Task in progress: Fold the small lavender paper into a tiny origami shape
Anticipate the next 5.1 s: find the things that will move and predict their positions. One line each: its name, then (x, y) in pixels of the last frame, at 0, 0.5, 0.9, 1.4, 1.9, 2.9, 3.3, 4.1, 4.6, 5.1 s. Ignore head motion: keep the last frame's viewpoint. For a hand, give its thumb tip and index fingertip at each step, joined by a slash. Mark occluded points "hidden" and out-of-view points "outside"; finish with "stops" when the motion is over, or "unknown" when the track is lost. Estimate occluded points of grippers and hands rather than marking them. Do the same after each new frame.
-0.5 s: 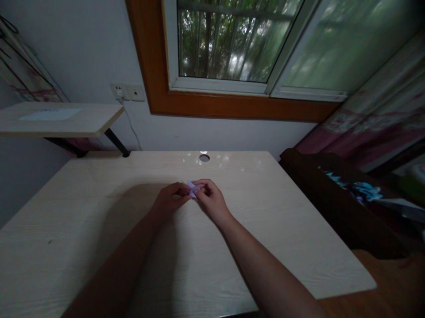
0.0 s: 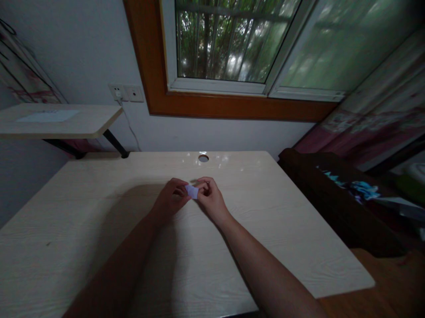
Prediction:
left hand: (190, 197)/(187, 186) (188, 195)/(188, 190) (187, 194)/(188, 190) (187, 193)/(188, 189) (187, 192)/(188, 188) (187, 196)/(189, 192) (189, 196)/(187, 184) (184, 190)/(182, 181) stops
right hand: (194, 192)/(199, 182) (193, 192)/(198, 181) (192, 194)/(193, 186) (191, 195)/(190, 187) (192, 193)/(192, 187) (192, 192)/(193, 189) (195, 189)/(195, 188) (193, 194)/(193, 193) stops

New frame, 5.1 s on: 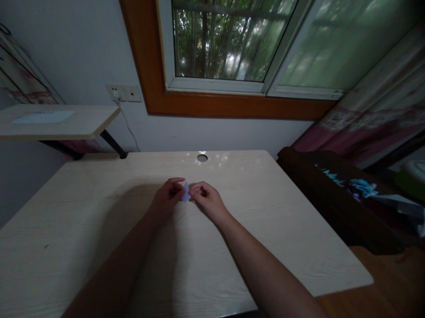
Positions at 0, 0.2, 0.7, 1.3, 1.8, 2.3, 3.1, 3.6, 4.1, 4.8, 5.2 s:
small lavender folded paper: (186, 193) (186, 191) (185, 189) (183, 192) (185, 195) (188, 192) (193, 187) stops
left hand: (185, 192)/(184, 181) (183, 189)/(183, 180) (184, 191)/(182, 179) (181, 188)/(180, 179) (183, 190)/(184, 183) (186, 192)/(186, 184) (188, 196)/(189, 194) (188, 197)/(191, 194) (190, 195)/(183, 191) (190, 196)/(187, 194) (193, 199)/(189, 197)

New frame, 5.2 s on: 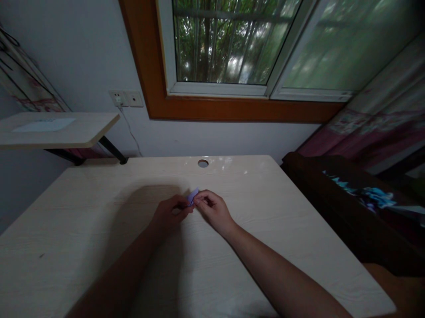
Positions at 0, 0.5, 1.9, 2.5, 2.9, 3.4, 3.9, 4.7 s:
left hand: (192, 210)/(188, 207) (191, 207)/(188, 206) (191, 209)/(187, 202) (191, 206)/(184, 197) (191, 204)/(183, 193) (192, 206)/(185, 194) (192, 205)/(185, 194) (192, 206)/(192, 210)

